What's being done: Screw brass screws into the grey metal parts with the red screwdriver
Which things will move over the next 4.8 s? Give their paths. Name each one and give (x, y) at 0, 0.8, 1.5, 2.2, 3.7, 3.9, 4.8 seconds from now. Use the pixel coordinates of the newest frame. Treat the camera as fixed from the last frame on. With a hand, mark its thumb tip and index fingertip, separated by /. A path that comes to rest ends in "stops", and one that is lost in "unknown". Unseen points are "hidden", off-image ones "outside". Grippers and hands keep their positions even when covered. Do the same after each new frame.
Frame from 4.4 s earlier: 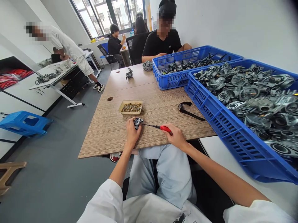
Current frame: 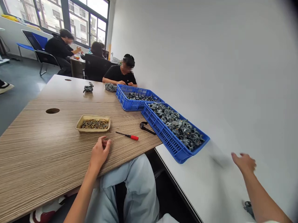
grey metal part: hidden (183, 127) (182, 122) (114, 138) (111, 136) stops

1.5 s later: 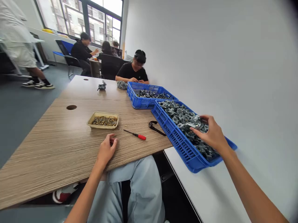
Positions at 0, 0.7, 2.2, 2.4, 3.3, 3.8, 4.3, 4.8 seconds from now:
grey metal part: (197, 125) (120, 136) (118, 134) (119, 133) (117, 134) stops
right hand: (190, 128)/(199, 116) (119, 141)/(122, 130) (89, 200)/(90, 196) (90, 197)/(93, 189) (141, 135)/(141, 134) (142, 138)/(140, 141) stops

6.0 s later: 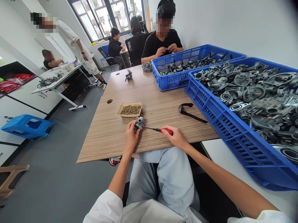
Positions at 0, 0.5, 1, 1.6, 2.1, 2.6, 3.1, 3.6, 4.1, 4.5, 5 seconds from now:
red-handled screwdriver: (161, 130) (161, 130) (164, 127) (166, 124) (166, 124) (165, 125) (165, 125) (164, 127) (162, 129) stops
grey metal part: (139, 123) (139, 123) (140, 125) (141, 124) (143, 128) (141, 129) (139, 127) (140, 126) stops
left hand: (139, 128)/(138, 121) (140, 128)/(138, 122) (145, 130)/(139, 126) (139, 120)/(137, 120) (147, 124)/(141, 123) (141, 127)/(140, 124) (138, 128)/(136, 124) (145, 128)/(141, 123) stops
right hand: (163, 130)/(161, 132) (163, 130)/(161, 132) (166, 126)/(165, 129) (168, 123)/(167, 127) (168, 123)/(167, 127) (168, 123)/(167, 127) (167, 124)/(166, 127) (167, 126)/(165, 129) (165, 129)/(163, 130) stops

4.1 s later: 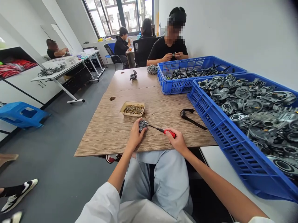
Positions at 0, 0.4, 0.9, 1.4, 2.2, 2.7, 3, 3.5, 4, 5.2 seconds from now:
right hand: (166, 131)/(164, 132) (167, 131)/(165, 133) (167, 131)/(165, 133) (167, 131)/(165, 133) (165, 134)/(163, 133) (165, 133)/(163, 134) (165, 131)/(164, 136) (164, 130)/(163, 136) (162, 136)/(160, 133) (168, 129)/(168, 133)

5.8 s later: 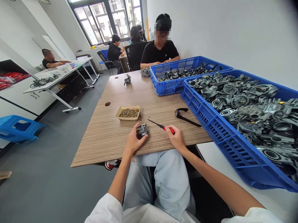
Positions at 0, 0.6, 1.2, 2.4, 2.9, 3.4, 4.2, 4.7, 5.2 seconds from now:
red-handled screwdriver: (164, 127) (164, 127) (164, 127) (161, 133) stops
grey metal part: (142, 130) (145, 131) (144, 132) (135, 129) stops
left hand: (146, 135)/(140, 123) (148, 135)/(141, 124) (145, 134)/(142, 124) (137, 131)/(134, 124) stops
right hand: (166, 127)/(166, 132) (166, 126)/(166, 132) (166, 126)/(166, 132) (163, 130)/(165, 138) (163, 130)/(163, 138) (162, 131)/(163, 138) (161, 133)/(164, 134) (163, 130)/(164, 134) (162, 130)/(163, 135)

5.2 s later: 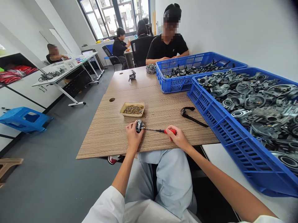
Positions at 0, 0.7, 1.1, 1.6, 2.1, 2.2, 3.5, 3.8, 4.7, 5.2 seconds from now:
left hand: (141, 128)/(138, 121) (141, 128)/(138, 121) (141, 128)/(138, 121) (141, 128)/(138, 121) (141, 128)/(138, 121) (141, 128)/(138, 120) (140, 128)/(137, 121) (141, 128)/(137, 121) (133, 123)/(136, 123) (136, 123)/(136, 121)

